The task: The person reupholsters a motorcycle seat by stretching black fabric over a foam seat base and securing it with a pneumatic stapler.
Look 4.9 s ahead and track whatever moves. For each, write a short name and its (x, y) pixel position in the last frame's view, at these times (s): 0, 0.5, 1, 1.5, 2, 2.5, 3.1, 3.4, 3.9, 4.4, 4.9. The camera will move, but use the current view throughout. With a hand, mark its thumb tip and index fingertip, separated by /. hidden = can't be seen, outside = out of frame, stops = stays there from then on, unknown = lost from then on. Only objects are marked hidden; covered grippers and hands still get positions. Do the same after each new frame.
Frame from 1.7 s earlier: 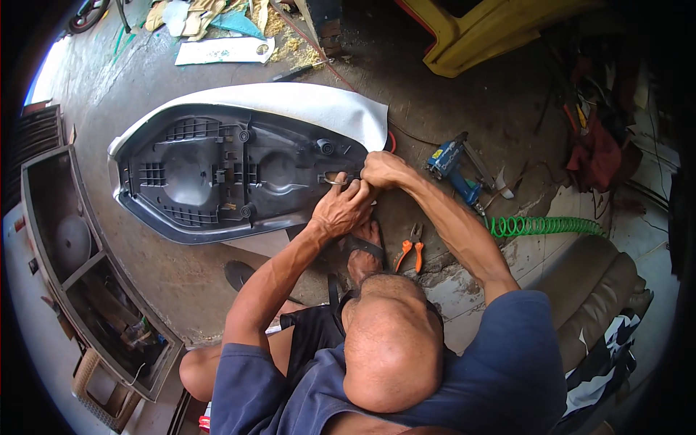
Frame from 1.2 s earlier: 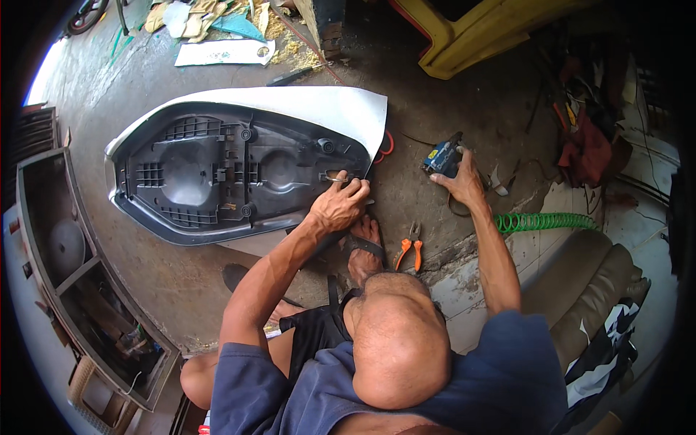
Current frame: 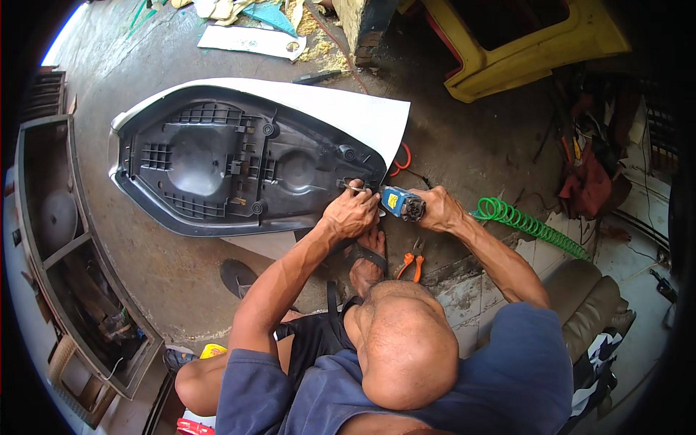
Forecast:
motorcycle seat with black cover: (250, 163) (252, 162) (253, 164) (256, 160) (177, 266) (215, 232) (229, 194) (217, 192) (216, 202) (223, 179) (235, 174)
blue pneumatic stapler: (405, 204) (463, 211) (472, 257) (473, 272) (475, 339) hidden hidden hidden hidden hidden hidden
left hand: (374, 214)/(376, 193) (376, 215)/(380, 193) (379, 213)/(381, 197) (370, 192)/(361, 190) (183, 301)/(180, 281) (183, 273)/(198, 261) (175, 221)/(174, 224) (179, 219)/(174, 220) (150, 142)/(133, 134) (149, 106)/(159, 105) (146, 107)/(160, 114)
right hand: (413, 210)/(404, 196) (470, 221)/(470, 197) (467, 261)/(479, 246) (435, 157)/(443, 144) (277, 219)/(185, 242) (327, 255)/(307, 229) (350, 136)/(359, 112) (259, 176)/(275, 150) (139, 148)/(136, 123) (143, 102)/(152, 99) (159, 88)/(175, 92)

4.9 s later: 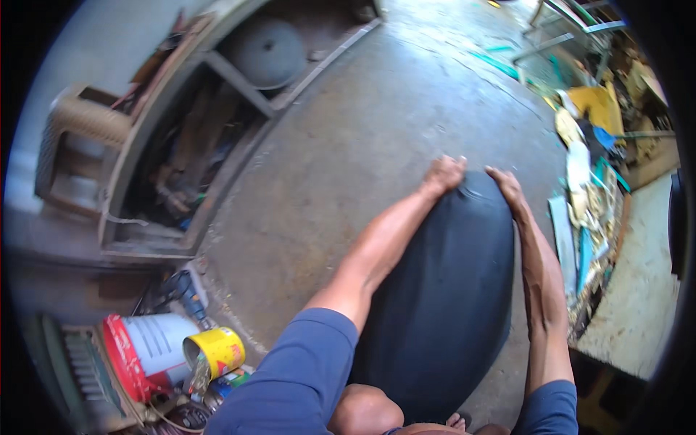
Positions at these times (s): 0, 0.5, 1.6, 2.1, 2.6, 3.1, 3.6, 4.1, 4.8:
motorcycle seat with black cover: (446, 299) (459, 289) hidden hidden hidden hidden hidden hidden outside
left hand: (475, 159)/(466, 173) (75, 139)/(95, 137) unknown
right hand: (499, 169)/(495, 187) (513, 152)/(515, 181) unknown

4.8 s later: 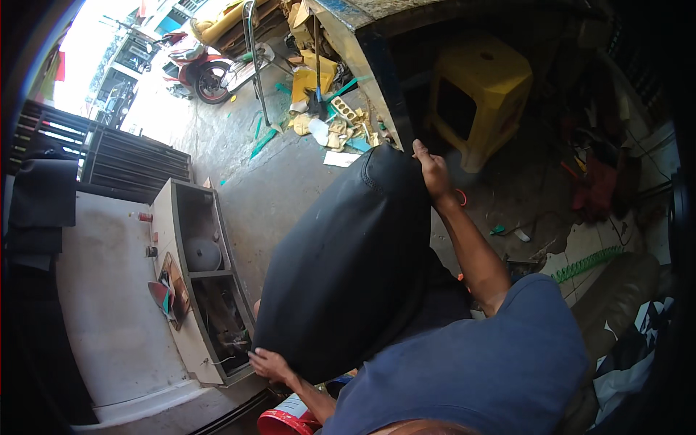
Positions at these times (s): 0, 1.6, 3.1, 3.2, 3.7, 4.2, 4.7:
motorcycle seat with black cover: (343, 266) (355, 217) (358, 227) (353, 231) (276, 241) (341, 275) (360, 274)
left hand: (257, 351)/(248, 354) (373, 152)/(364, 148) (240, 262)/(237, 263) (223, 289)/(220, 293) (192, 398)/(193, 374) (210, 349)/(207, 346) (426, 248)/(418, 208)
right hand: (417, 140)/(411, 168) (413, 175)/(424, 176) (403, 144)/(412, 159) (408, 141)/(416, 156) (413, 88)/(398, 115) (432, 179)/(417, 190) (417, 193)/(402, 192)

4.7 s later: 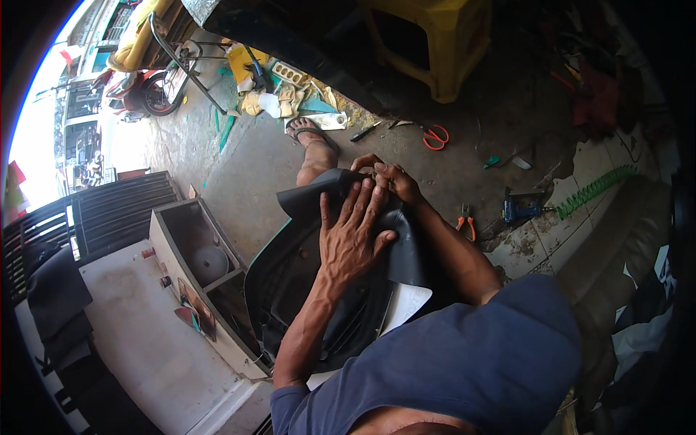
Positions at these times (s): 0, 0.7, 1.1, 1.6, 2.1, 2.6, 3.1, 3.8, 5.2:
motorcycle seat with black cover: (332, 277) (334, 300) (332, 285) (335, 285) (333, 288) (334, 286) (338, 283) (328, 282) (286, 291)
blue pneumatic stapler: (525, 208) (493, 215) (484, 205) (407, 184) (394, 182) (414, 188) (411, 157) outside outside
left hand: (397, 233)/(379, 187) (387, 259)/(374, 228) (408, 237)/(400, 205) (419, 233)/(406, 200) (419, 234)/(409, 203) (419, 233)/(411, 203) (414, 231)/(408, 201) (408, 232)/(404, 201) (261, 390)/(263, 375)
right hand: (377, 165)/(359, 168) (488, 227)/(493, 203) (494, 213)/(484, 190) (441, 171)/(427, 158) (440, 161)/(412, 151) (452, 171)/(431, 160) (449, 156)/(431, 138) outside (335, 47)/(313, 81)

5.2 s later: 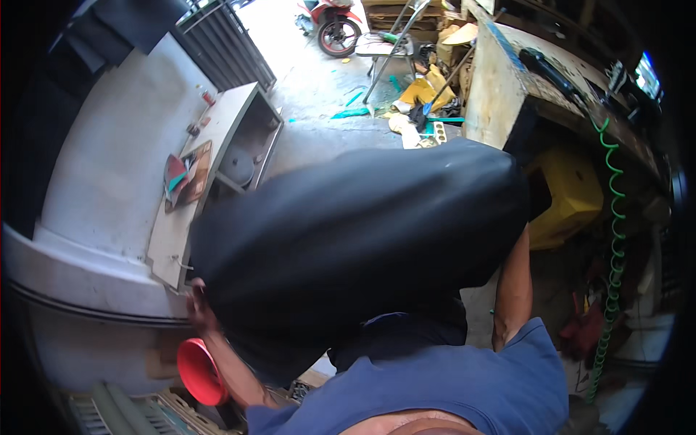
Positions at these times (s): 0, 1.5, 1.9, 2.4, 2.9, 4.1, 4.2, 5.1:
motorcycle seat with black cover: (359, 245) (362, 197) (361, 180) (365, 184) (360, 197) (359, 186) (359, 184) (366, 183)
left hand: (187, 290)/(202, 281) (296, 156)/(291, 162) (300, 142)/(320, 150) (297, 176)/(308, 177) (293, 202)/(309, 205) (290, 214)/(305, 233) (294, 210)/(311, 230) (302, 208)/(313, 207)
right hand: (527, 166)/(498, 165) (381, 124)/(401, 103) (311, 109)/(324, 83) (277, 157)/(271, 144) (426, 159)/(426, 175) (440, 155)/(435, 172) (437, 161)/(430, 179) (435, 171)/(423, 176)

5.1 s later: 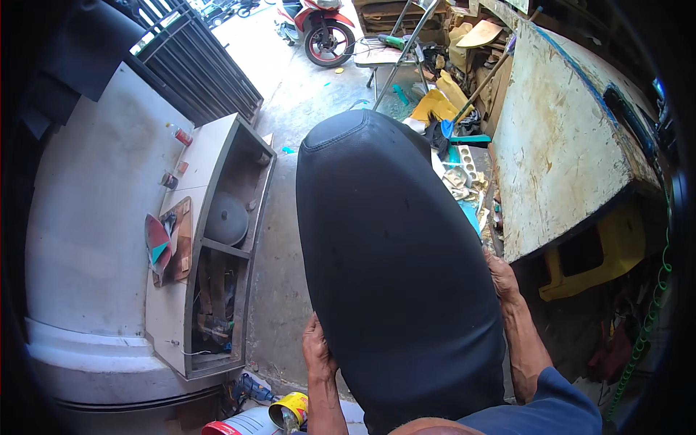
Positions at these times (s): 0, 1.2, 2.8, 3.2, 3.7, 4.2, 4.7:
motorcycle seat with black cover: (397, 272) outside (402, 374) (429, 372) (440, 381) (429, 399) (436, 404)
left hand: (315, 311)/(329, 306) outside (402, 381)/(353, 350) (428, 331)/(408, 327) (394, 306)/(401, 323) (415, 351)/(400, 347) (471, 359)/(434, 346)
right hand: (484, 247)/(467, 251) (428, 434)/(431, 418) (393, 332)/(416, 332) (396, 398)/(381, 389) (379, 407)/(377, 369) (452, 336)/(463, 334) (466, 325)/(462, 312)

